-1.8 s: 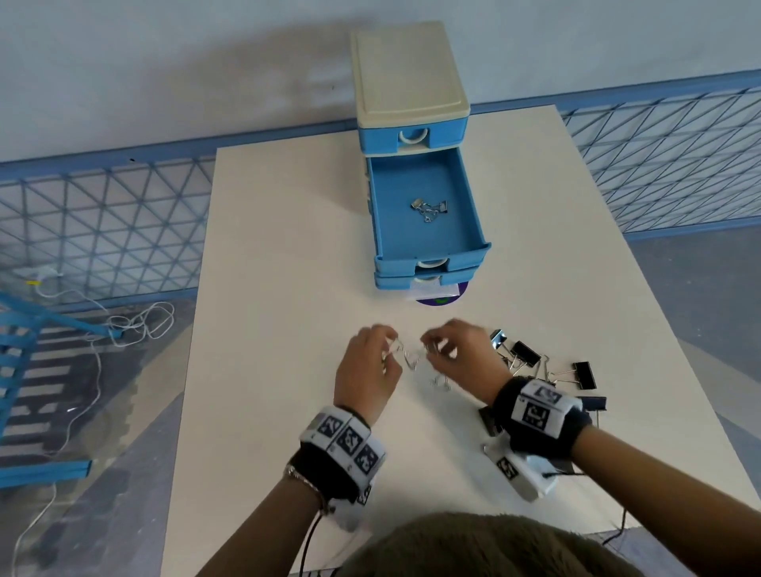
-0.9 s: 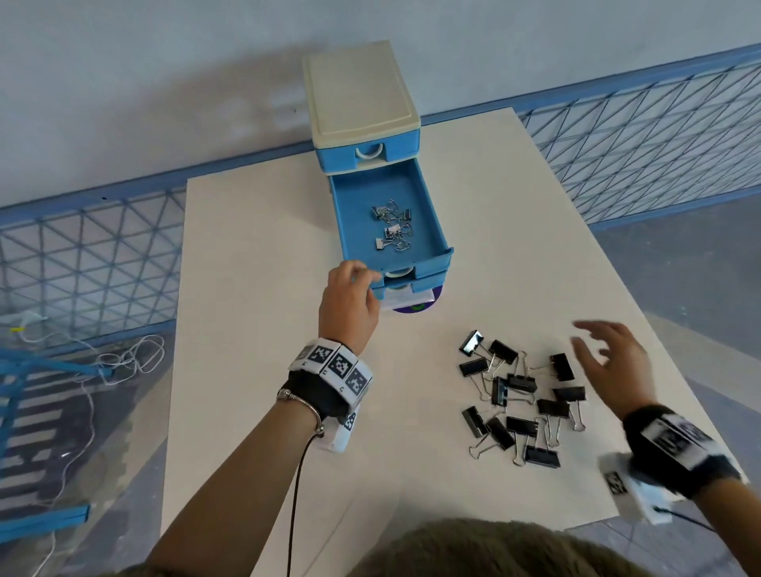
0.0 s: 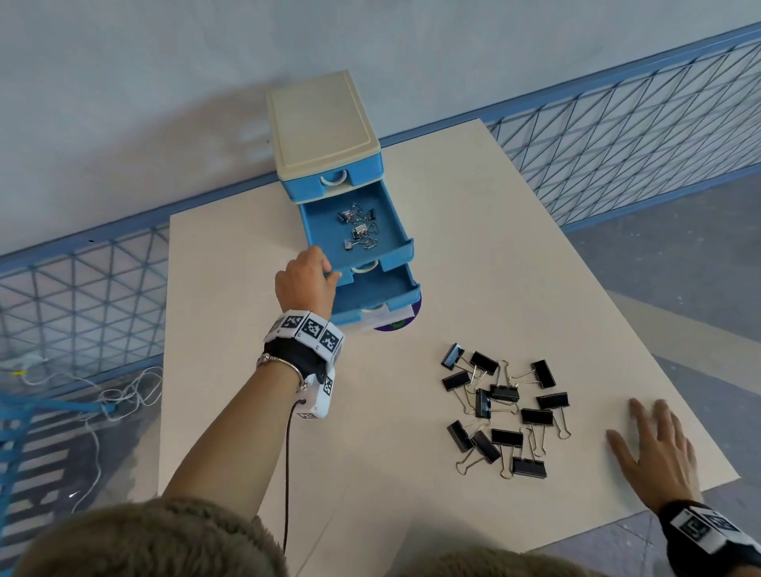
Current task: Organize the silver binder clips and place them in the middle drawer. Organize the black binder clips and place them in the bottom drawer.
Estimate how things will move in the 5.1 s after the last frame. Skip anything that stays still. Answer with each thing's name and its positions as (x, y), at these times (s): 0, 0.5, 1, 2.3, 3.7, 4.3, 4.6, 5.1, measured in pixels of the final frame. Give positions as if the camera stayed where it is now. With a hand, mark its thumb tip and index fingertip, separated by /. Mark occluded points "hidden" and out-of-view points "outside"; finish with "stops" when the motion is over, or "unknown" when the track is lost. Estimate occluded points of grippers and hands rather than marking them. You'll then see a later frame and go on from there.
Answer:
blue middle drawer: (356, 231) (347, 212) (342, 196) stops
bunch of black binder clips: (518, 454) (518, 454) (518, 454) (518, 454) (485, 441) (477, 420) (424, 304) (367, 284)
bunch of black binder clips: (472, 443) (472, 443) (472, 443) (481, 443) (419, 420) (396, 432) (398, 439) (396, 431)
left hand: (337, 272)/(325, 269) (330, 245)/(283, 228) (321, 201)/(294, 202) (486, 463)/(485, 418) (421, 429)/(421, 415) (391, 428)/(397, 416) (404, 448)/(402, 418) (391, 440)/(402, 416)
right hand: (611, 438)/(635, 407) (600, 423)/(631, 407) (588, 403)/(624, 405) (548, 436)/(545, 405) (494, 456)/(485, 421) (465, 435)/(479, 424) (401, 322)/(420, 318) (420, 301)/(422, 283)

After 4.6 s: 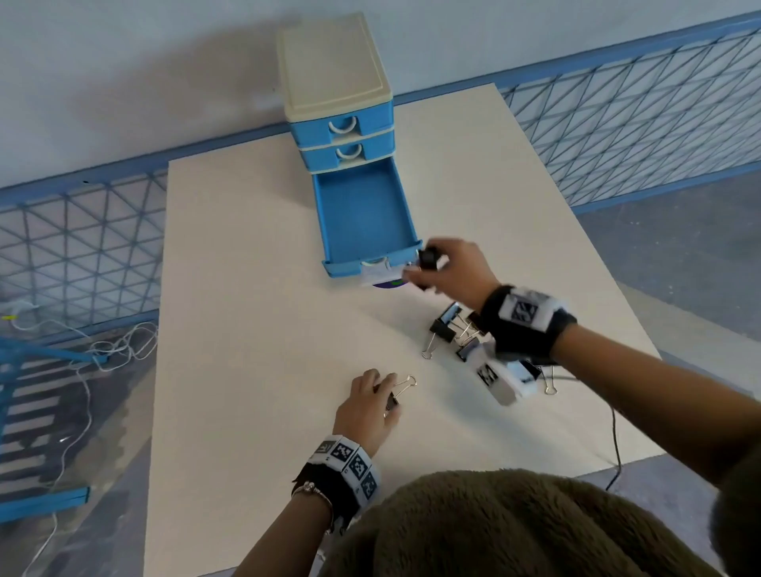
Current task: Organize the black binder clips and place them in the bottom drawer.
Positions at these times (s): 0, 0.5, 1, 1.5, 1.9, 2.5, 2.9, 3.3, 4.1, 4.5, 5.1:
bunch of black binder clips: (428, 259) (367, 243) stops
bunch of black binder clips: (391, 396) (389, 389) (369, 212) (376, 216) stops
bunch of black binder clips: (446, 322) (446, 322) (446, 322) (449, 324) (448, 325) (408, 348) (389, 301) (362, 235) stops
bunch of black binder clips: (476, 337) (476, 337) (476, 337) (476, 337) (472, 337) (456, 338) (450, 339) (455, 340) (367, 182) stops
bunch of black binder clips: (538, 362) (538, 362) (538, 362) (538, 362) (538, 362) (538, 362) (538, 362) (538, 362) (538, 362) (538, 362) (523, 373)
left hand: (397, 403)/(396, 375) (384, 395)/(396, 374) (375, 216)/(368, 192) (432, 332)/(452, 305) (443, 340)/(462, 304) (408, 355)/(416, 335) (397, 303)/(404, 275) (363, 212)/(358, 181) (398, 362)/(405, 339) (476, 361)/(492, 333) (486, 331)/(500, 316)
right hand: (403, 277)/(424, 272) (423, 259)/(426, 242) (506, 360)/(500, 348) (493, 363)/(493, 331) (455, 362)/(474, 325) (454, 355)/(461, 336) (458, 352)/(457, 345) (456, 355)/(456, 341) (402, 219)/(404, 193) (525, 336)/(522, 313) (527, 385)/(529, 359)

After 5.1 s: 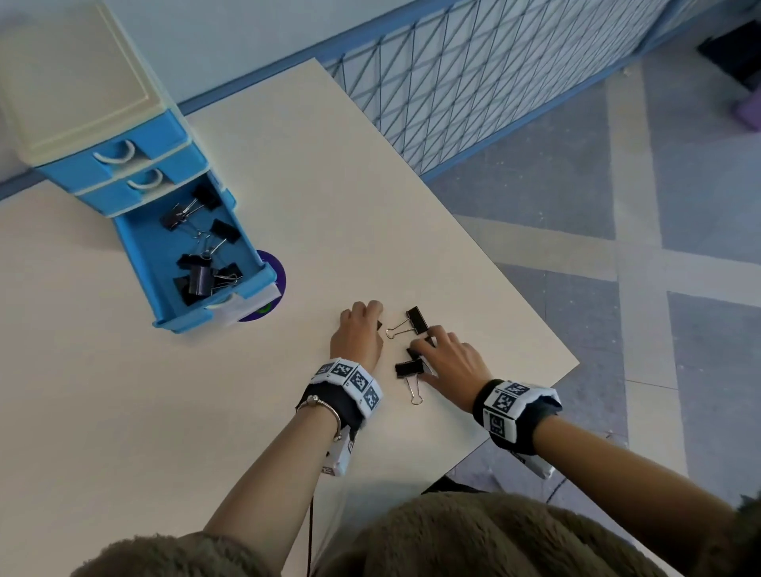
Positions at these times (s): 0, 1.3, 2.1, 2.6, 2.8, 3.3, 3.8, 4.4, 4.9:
bunch of black binder clips: (414, 320) (280, 356) (164, 234) stops
bunch of black binder clips: (413, 363) (351, 353) (353, 339) (366, 345) (368, 346) (303, 291) (174, 203) stops
left hand: (368, 332)/(378, 311) (273, 369)/(282, 346) (189, 330)/(199, 308) (262, 470)/(234, 424) (261, 493)/(235, 451) (259, 502)/(237, 459) (259, 500)/(225, 446) (258, 503)/(234, 455) (259, 505)/(235, 457)
right hand: (419, 373)/(415, 345) (359, 359)/(352, 349) (347, 367)/(343, 346) (368, 356)/(359, 352) (372, 355)/(356, 339) (284, 308)/(276, 291) (194, 244)/(193, 207) (230, 259)/(240, 259) (198, 239)/(197, 224)

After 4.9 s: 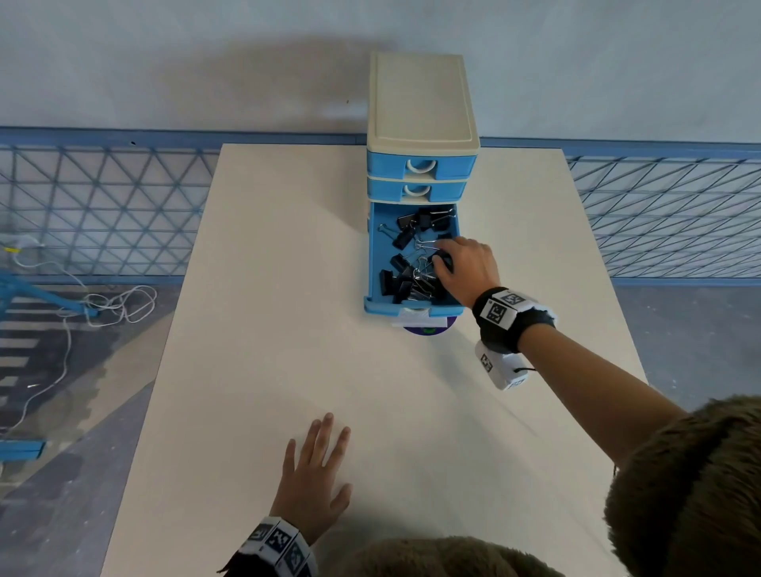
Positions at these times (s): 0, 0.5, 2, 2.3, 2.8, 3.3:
blue bottom drawer: (413, 259) (413, 259) (413, 259) (414, 240) (414, 223) (414, 222)
left hand: (347, 494)/(343, 437) (347, 497)/(343, 439) (346, 494)/(330, 456) (350, 512)/(333, 452) stops
right hand: (436, 255)/(436, 242) (404, 240)/(418, 217) (438, 292)/(466, 254) (431, 268)/(451, 252) (425, 234)/(458, 216) (433, 225)/(467, 203)

